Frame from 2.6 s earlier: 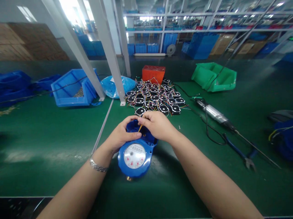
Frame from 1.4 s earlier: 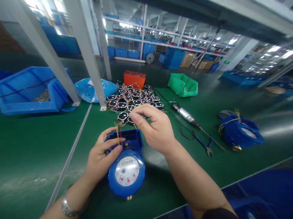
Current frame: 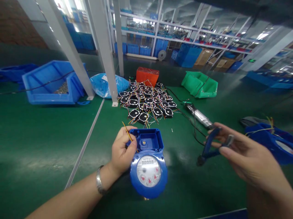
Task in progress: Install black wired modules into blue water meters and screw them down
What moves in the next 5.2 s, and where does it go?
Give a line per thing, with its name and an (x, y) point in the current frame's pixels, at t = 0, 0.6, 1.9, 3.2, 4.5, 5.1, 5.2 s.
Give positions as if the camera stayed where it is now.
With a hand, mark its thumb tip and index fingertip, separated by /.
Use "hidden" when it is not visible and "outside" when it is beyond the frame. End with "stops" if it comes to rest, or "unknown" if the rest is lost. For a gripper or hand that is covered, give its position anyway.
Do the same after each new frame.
blue-handled cutting pliers: (212, 148) (142, 124) (143, 127) hidden hidden hidden (176, 134)
black wired module: (143, 117) (143, 117) (143, 117) (142, 118) (139, 115) (144, 130) (144, 133)
left hand: (134, 140)/(136, 145) (134, 139)/(136, 144) (134, 138)/(137, 144) (134, 138)/(136, 143) (133, 137)/(139, 120) (128, 139)/(129, 128) (128, 141)/(130, 134)
right hand: (213, 143)/(211, 125) (155, 133)/(154, 109) (157, 131)/(159, 109) (149, 118)/(138, 116) (140, 120)/(139, 110) (150, 136)/(142, 126) (150, 139)/(141, 130)

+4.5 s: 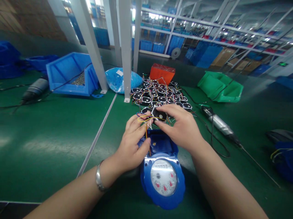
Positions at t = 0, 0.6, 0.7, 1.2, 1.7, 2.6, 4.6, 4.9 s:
black wired module: (159, 114) (167, 132) (167, 136) (164, 143) (157, 143) (158, 143) (163, 143) (164, 143)
left hand: (148, 137)/(157, 120) (143, 140)/(147, 128) (143, 141)/(146, 134) (142, 141)/(145, 142) (145, 143)/(142, 137) (167, 147)/(165, 142) (165, 148)/(163, 138) (166, 149)/(164, 139)
right hand: (157, 120)/(156, 109) (168, 139)/(160, 127) (168, 142)/(159, 131) (165, 148)/(156, 141) (164, 148)/(163, 152) unknown

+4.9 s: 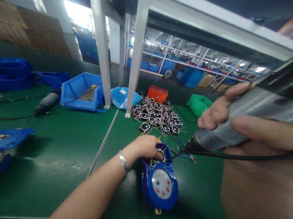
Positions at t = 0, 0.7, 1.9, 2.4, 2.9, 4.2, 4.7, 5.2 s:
blue water meter with white dial: (160, 179) (160, 170) (160, 178) (163, 188) stops
black wired module: (160, 155) (161, 155) (160, 156) (163, 162) stops
silver and black electric screwdriver: (245, 119) (244, 101) (241, 104) (252, 114) (251, 113) (223, 97) hidden hidden
left hand: (163, 159)/(161, 151) (165, 160)/(158, 151) (164, 160)/(159, 152) (166, 167)/(162, 158) (167, 166)/(165, 158) (166, 166)/(166, 159) (165, 160)/(164, 156) (166, 159)/(162, 157)
right hand: (226, 117)/(228, 94) (224, 108)/(218, 86) (243, 119)/(215, 94) unknown

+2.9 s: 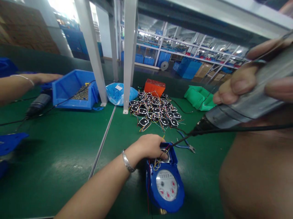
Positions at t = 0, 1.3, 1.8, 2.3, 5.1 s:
silver and black electric screwdriver: (252, 100) (223, 85) hidden hidden (193, 99)
left hand: (168, 159)/(165, 151) (167, 158)/(166, 152) (166, 153)/(164, 150) (166, 152)/(162, 150) (148, 146)/(149, 151)

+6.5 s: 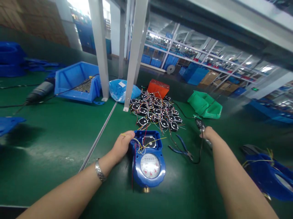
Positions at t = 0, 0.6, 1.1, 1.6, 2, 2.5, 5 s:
blue water meter with white dial: (148, 160) (152, 159) (156, 151) (159, 144) (158, 144) (164, 147) (167, 159)
silver and black electric screwdriver: (205, 132) (211, 142) stops
right hand: (199, 131)/(203, 132) (152, 179)/(167, 144) unknown

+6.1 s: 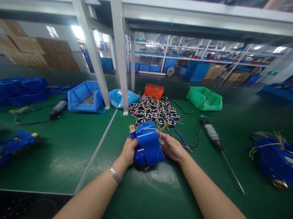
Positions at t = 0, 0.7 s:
left hand: (143, 139)/(146, 135) (145, 137)/(151, 140)
right hand: (165, 138)/(153, 133) (157, 146)/(149, 146)

